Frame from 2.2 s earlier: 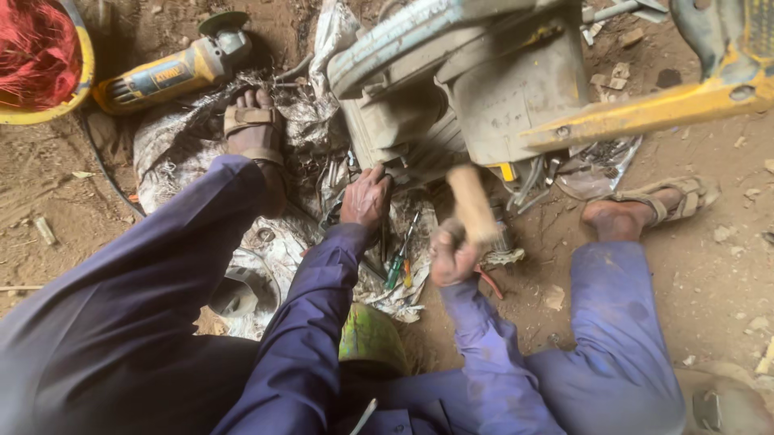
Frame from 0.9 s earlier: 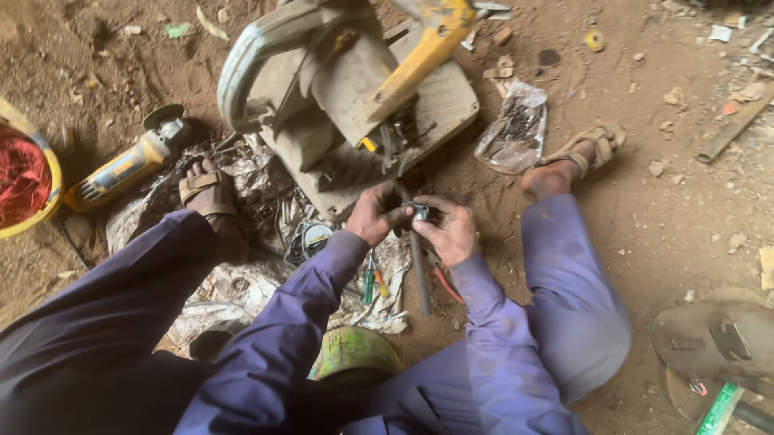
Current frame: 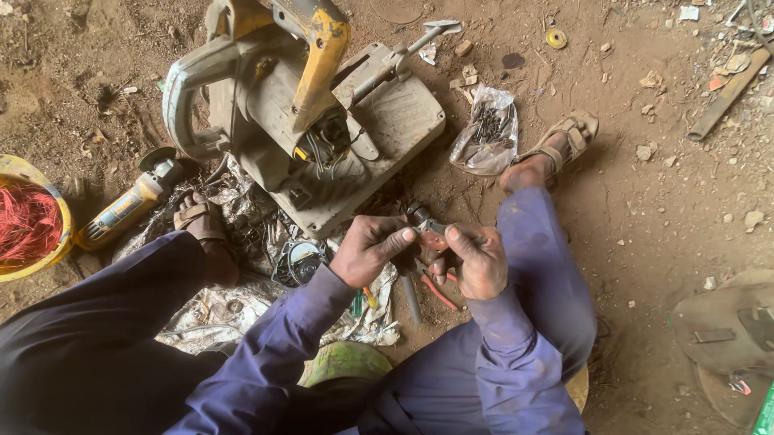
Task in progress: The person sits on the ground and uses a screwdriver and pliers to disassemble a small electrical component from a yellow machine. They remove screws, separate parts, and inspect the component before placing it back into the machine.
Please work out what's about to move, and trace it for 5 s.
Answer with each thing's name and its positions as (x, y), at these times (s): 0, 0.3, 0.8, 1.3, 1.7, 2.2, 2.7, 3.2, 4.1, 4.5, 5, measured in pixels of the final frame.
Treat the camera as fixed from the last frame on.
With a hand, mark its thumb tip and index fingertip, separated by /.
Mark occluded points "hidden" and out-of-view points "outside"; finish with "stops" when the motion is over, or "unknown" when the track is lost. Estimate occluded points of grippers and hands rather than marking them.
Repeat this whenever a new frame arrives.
small square electrical component: (432, 237) (431, 237) (435, 237) (434, 242) (432, 261) (434, 252) (432, 261) (448, 261) (437, 230) stops
left hand: (411, 232)/(416, 246) (413, 231)/(414, 229) (416, 233)/(414, 229) (421, 226)/(426, 242) (417, 238)/(423, 262) (422, 232)/(424, 254) (415, 240)/(419, 264) (436, 239)/(437, 261) (420, 238)/(430, 210) (416, 238)/(426, 212) (422, 243)/(428, 215)
right hand: (455, 230)/(434, 234) (453, 228)/(429, 233) (463, 223)/(433, 236) (458, 225)/(447, 230) (454, 249)/(441, 241) (450, 255)/(456, 240) (440, 264)/(436, 258) (482, 255)/(446, 248) (467, 221)/(436, 214) (434, 242)/(438, 204) (437, 243)/(438, 211)

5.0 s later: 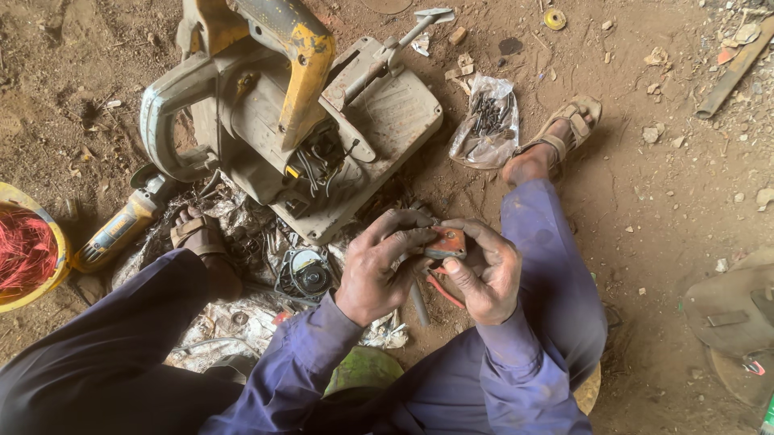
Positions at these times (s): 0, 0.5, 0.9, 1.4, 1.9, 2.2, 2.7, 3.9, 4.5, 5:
small square electrical component: (445, 242) (412, 234) (331, 260) (338, 256) (344, 266) (348, 269) (351, 270) (353, 264) (355, 249) (363, 216)
orange-handled screwdriver: (369, 297) (369, 297) (369, 297) (352, 272) (340, 249) (331, 252) (332, 252) (326, 234) (341, 228) (360, 221)
left hand: (430, 260)/(435, 232) (406, 248)/(400, 226) (351, 272)/(342, 256) (345, 252)/(340, 246) (345, 260)/(342, 257) (346, 264)/(342, 259) (349, 266)/(345, 261) (352, 258)/(350, 254) (355, 239)/(337, 239) (376, 216)/(361, 208)
right hand: (447, 260)/(445, 224) (423, 244)/(411, 228) (380, 297)/(387, 298) (369, 297)/(376, 292) (371, 272)/(367, 265) (366, 275)/(363, 270) (370, 279)/(370, 273) (363, 263)/(362, 259) (363, 253)/(360, 249) (384, 229)/(386, 213)

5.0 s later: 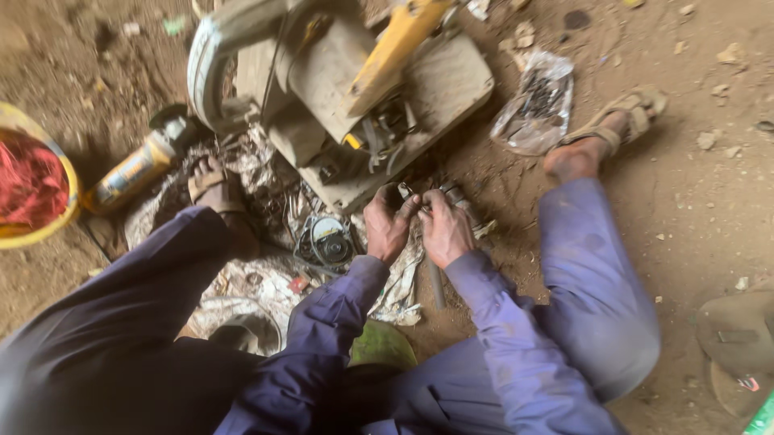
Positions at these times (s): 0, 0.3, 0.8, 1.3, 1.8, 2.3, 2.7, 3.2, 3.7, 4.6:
small square electrical component: (403, 195) (436, 198) (419, 224) (426, 226) (437, 223) (481, 216) (607, 205) (600, 244) (575, 220) (544, 223)
orange-handled screwdriver: (424, 209) (439, 208) (468, 206) (463, 218) (471, 220) (516, 220) (644, 217) hidden hidden (582, 226)
left hand: (419, 196)/(401, 185) (423, 206)/(427, 191) (408, 236)/(425, 204) (420, 233)/(425, 207) (435, 238)/(428, 210) (355, 196)/(357, 200) (364, 211)/(366, 194) (322, 236)/(323, 227) (323, 299)/(304, 300) (446, 318)/(448, 316)
right hand: (424, 210)/(427, 193) (458, 205)/(459, 196) (465, 212)/(464, 201) (450, 230)/(446, 222) (451, 242)/(450, 228) (491, 229)/(492, 220) (617, 222)/(616, 229) (637, 285)/(631, 298) (599, 259)/(597, 259) (565, 239)/(564, 226)

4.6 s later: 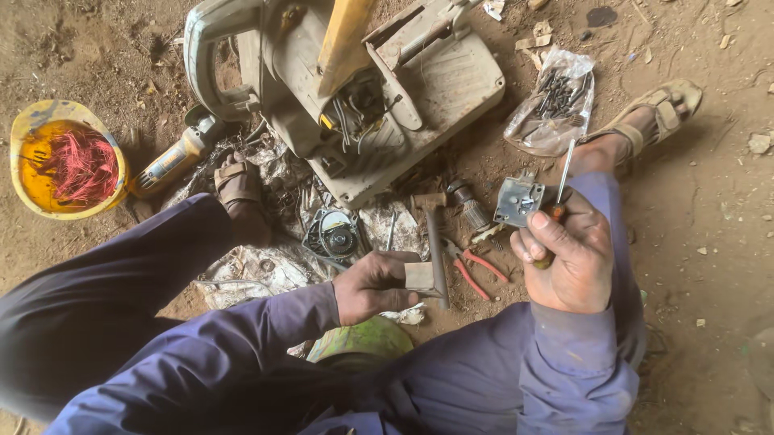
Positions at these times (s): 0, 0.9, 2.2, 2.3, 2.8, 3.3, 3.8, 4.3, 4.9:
small square electrical component: (519, 202) (521, 197) (391, 243) (389, 239) (394, 250) (397, 253) (397, 261) (415, 279) (416, 275)
orange-handled screwdriver: (559, 205) (560, 197) (429, 237) (425, 246) (437, 268) (440, 270) (442, 274) (445, 269) (451, 266)
left hand: (419, 301)/(422, 300) (377, 166)/(375, 165) (364, 239)/(393, 218) (360, 237)/(394, 215) (365, 251)/(404, 230) (369, 247)/(408, 232) (362, 246)/(414, 241) (377, 261)/(428, 256) (384, 272)/(435, 258)
right hand: (539, 219)/(541, 206) (542, 215)/(538, 202) (436, 250)/(428, 229) (437, 260)/(432, 236) (446, 277)/(441, 258) (451, 274)/(440, 264) (453, 279)/(443, 269) (437, 291)/(438, 265) (444, 281)/(440, 259)

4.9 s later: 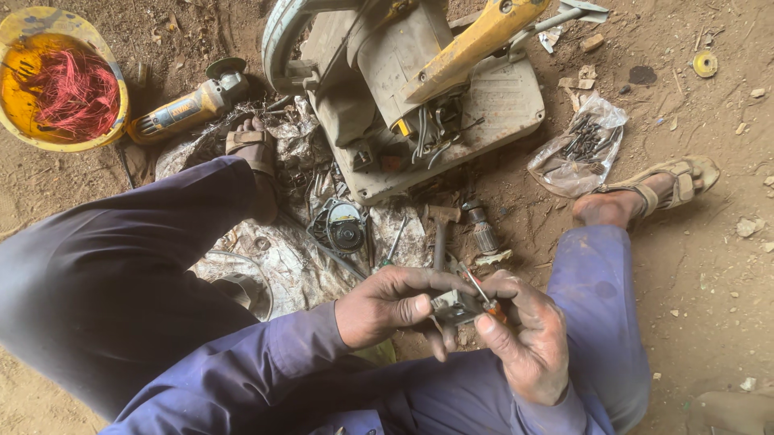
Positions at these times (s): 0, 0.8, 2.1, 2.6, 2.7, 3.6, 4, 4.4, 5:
hammer with metal handle: (440, 239) (440, 239) (440, 239) (440, 239) (440, 239) (440, 239) (434, 239) (438, 231) (516, 176)
small square electrical component: (455, 307) (464, 305) (464, 300) (464, 301) (465, 297) (366, 211) (380, 201) hidden hidden
orange-handled screwdriver: (489, 303) (496, 289) (496, 283) (497, 282) (498, 280) (429, 238) (431, 248) (433, 258) (436, 269)
left hand: (433, 303)/(478, 294) (452, 341)/(452, 277) (444, 312)/(452, 287) (442, 309)/(453, 286) (439, 300)/(455, 285) (378, 201)/(388, 209) (391, 195)/(389, 203) (415, 183)/(413, 189) (494, 113)/(500, 98)
right hand: (481, 319)/(477, 293) (481, 316)/(478, 277) (487, 303)/(477, 282) (491, 299)/(480, 280) (493, 297)/(481, 276) (421, 236)/(417, 234) (411, 263)/(420, 257) (427, 234)/(443, 239) (516, 177)/(500, 189)

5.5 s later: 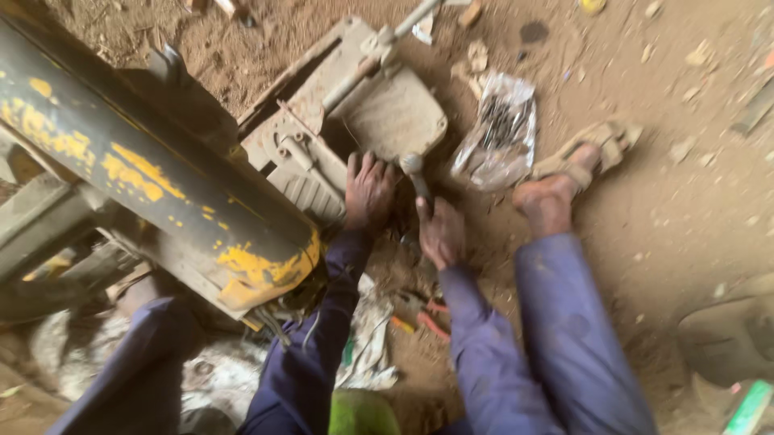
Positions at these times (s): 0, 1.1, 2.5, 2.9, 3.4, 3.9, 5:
hammer with metal handle: (421, 191) (436, 163) (512, 140) (455, 163) (456, 207) outside outside
small square electrical component: hidden hidden (399, 160) (427, 184) (474, 225) (557, 338) outside
left hand: (400, 168)/(398, 152) (393, 176)/(397, 143) (395, 161)/(397, 151) (399, 154)/(398, 147) (460, 222)/(465, 212) (522, 340)/(532, 330) outside
right hand: (413, 189)/(424, 207) (424, 161)/(429, 183) (474, 162)/(455, 175) (445, 168)/(443, 198) (440, 202)/(443, 210) (585, 278)/(580, 258) outside

